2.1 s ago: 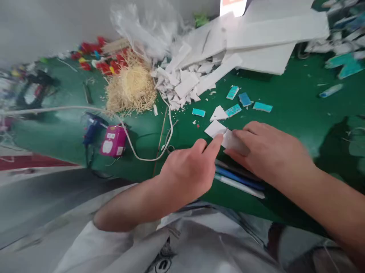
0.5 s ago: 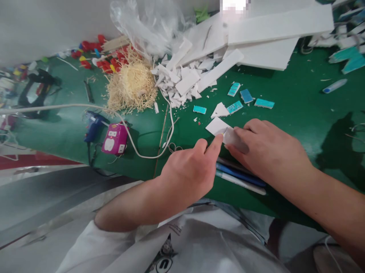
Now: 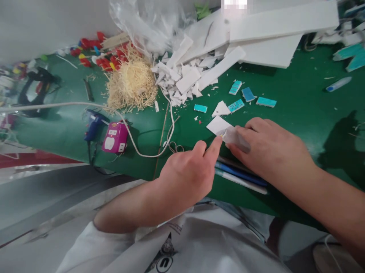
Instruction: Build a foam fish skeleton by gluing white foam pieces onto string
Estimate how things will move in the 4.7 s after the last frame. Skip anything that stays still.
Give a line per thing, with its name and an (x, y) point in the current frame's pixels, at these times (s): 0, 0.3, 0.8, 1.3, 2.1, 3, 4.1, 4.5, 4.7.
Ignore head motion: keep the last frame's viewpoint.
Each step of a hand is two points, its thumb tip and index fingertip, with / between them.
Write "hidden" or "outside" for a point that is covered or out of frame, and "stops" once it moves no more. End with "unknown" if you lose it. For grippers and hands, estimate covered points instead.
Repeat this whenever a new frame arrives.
yellow utility knife: (224, 135) (222, 136) (216, 140) (212, 145) (198, 140) (191, 156) stops
white foam sheet: (238, 140) (238, 140) (238, 140) (238, 140) (252, 120) (256, 120) (248, 139) (250, 146) (252, 147)
small white foam square: hidden hidden hidden hidden (220, 113) (223, 115) (217, 118) (214, 124) (214, 124)
left hand: (201, 158)/(217, 137) (200, 160)/(215, 140) (200, 163)/(212, 145) (194, 165)/(208, 149) (188, 148)/(196, 134) (240, 110)/(222, 120) (233, 114)/(232, 120) (230, 112)/(225, 120) (231, 115)/(225, 122)
right hand: (234, 139)/(240, 142) (233, 140)/(239, 142) (231, 140)/(239, 141) (232, 141)/(238, 141) (242, 127)/(245, 107) (240, 132)/(242, 97) (231, 130)/(230, 144) (227, 136)/(238, 158) (227, 134)/(237, 159)

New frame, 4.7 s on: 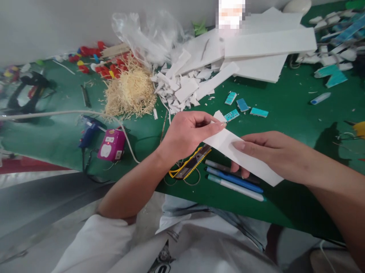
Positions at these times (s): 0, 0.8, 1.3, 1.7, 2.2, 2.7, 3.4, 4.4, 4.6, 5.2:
yellow utility knife: (190, 163) (190, 163) (190, 163) (190, 163) (201, 140) (203, 119) (219, 117) (211, 132) (214, 137) (216, 138)
white foam sheet: (248, 158) (273, 115) (308, 104) stops
small white foam square: (212, 134) (203, 118) (230, 137) (224, 136) (228, 137) stops
left hand: (228, 126)/(222, 132) (212, 105)/(208, 112) (223, 136)/(233, 132) (214, 140)/(208, 136) (190, 148)/(191, 143) (199, 125)/(205, 108) (197, 139)/(219, 129) (195, 143)/(210, 139) (202, 147)/(210, 144) (205, 148)/(210, 143)
right hand: (225, 145)/(234, 168) (270, 93)/(257, 110) (271, 107)/(272, 80) (235, 138)/(232, 123) (231, 143)/(229, 126) (233, 142)/(232, 126) (233, 143)/(229, 126) (232, 143)/(226, 127) (231, 140)/(226, 130) (231, 141)/(227, 130)

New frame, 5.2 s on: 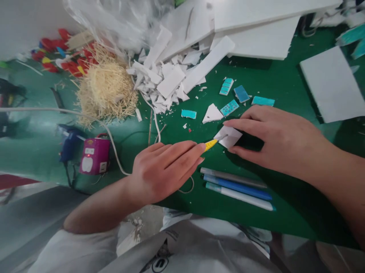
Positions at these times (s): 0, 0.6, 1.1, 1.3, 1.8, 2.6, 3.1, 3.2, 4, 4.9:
yellow utility knife: (210, 145) (211, 145) (212, 146) (212, 147) (195, 142) (200, 144) (206, 148) (205, 147) (197, 148) (211, 149)
small white foam square: (228, 137) (228, 137) (228, 137) (228, 137) (229, 139) (230, 144) (232, 126) (232, 126) (235, 140) (234, 138)
left hand: (198, 156)/(204, 149) (199, 156)/(204, 150) (200, 157)/(205, 151) (199, 158)/(206, 152) (180, 159)/(190, 150) (186, 152)/(195, 149) (190, 155)/(198, 154) (189, 154)/(198, 153) (187, 155)/(196, 149) (191, 156)/(201, 155)
right hand: (230, 141)/(224, 128) (232, 141)/(225, 130) (231, 142)/(225, 130) (230, 142)/(225, 128) (240, 143)/(226, 131) (240, 145)/(229, 136) (240, 128)/(236, 126) (237, 131)/(236, 123) (239, 149)/(227, 131) (235, 144)/(227, 129)

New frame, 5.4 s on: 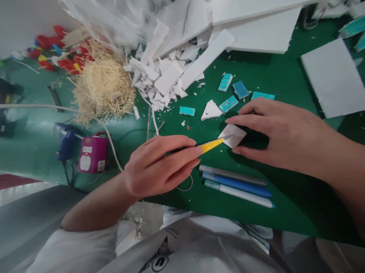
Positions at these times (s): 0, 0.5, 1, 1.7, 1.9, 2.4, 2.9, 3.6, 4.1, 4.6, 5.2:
yellow utility knife: (210, 145) (210, 145) (210, 144) (212, 147) (212, 147) (207, 149) (202, 151) (203, 144) (207, 145) (209, 145) (209, 146)
left hand: (190, 155)/(200, 153) (192, 155)/(199, 152) (195, 156)/(201, 155) (192, 160)/(203, 158) (192, 160)/(202, 160) (188, 165)/(194, 160) (184, 166)/(189, 163) (184, 157)/(191, 154) (186, 157)/(196, 154) (188, 158)/(200, 155) (190, 161)/(199, 159)
right hand: (234, 142)/(226, 127) (234, 142)/(225, 129) (232, 142)/(227, 130) (233, 141)/(225, 131) (233, 142)/(225, 131) (233, 142)/(226, 129) (233, 142)/(227, 128) (236, 137)/(228, 129) (234, 138)/(233, 134) (232, 139)/(234, 135) (230, 138)/(228, 135)

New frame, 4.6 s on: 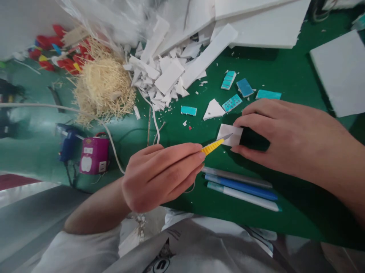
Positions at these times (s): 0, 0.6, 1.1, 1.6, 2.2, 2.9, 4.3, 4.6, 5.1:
yellow utility knife: (212, 146) (213, 148) (208, 151) (207, 153) (204, 155) (200, 157) (215, 148) stops
left hand: (191, 160)/(203, 157) (192, 163)/(202, 161) (188, 168)/(195, 163) (186, 174)/(193, 168) (186, 178)/(190, 170) (179, 176)/(184, 168) (192, 163)/(203, 157) stops

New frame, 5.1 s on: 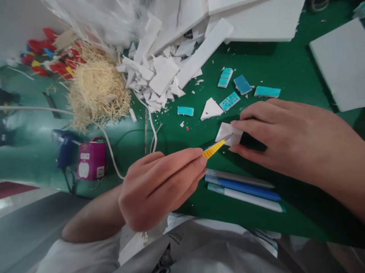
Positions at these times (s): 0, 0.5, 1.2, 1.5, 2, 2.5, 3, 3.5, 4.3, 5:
yellow utility knife: (213, 149) (213, 150) (208, 153) (207, 155) (205, 159) (204, 162) (211, 148) (213, 147) (211, 144) (204, 143)
left hand: (189, 167)/(200, 161) (192, 168)/(202, 162) (188, 168)/(194, 166) (188, 172)/(194, 171) (186, 176)/(191, 174) (185, 179)/(189, 176) (189, 159)/(200, 157) (188, 159)/(202, 156) (189, 156)/(202, 155) (183, 146)/(197, 145)
right hand: (235, 138)/(236, 132) (234, 138)/(236, 134) (234, 139)/(236, 132) (235, 138)/(235, 131) (237, 138)/(236, 131) (243, 137)/(236, 135) (238, 138)/(233, 133) stops

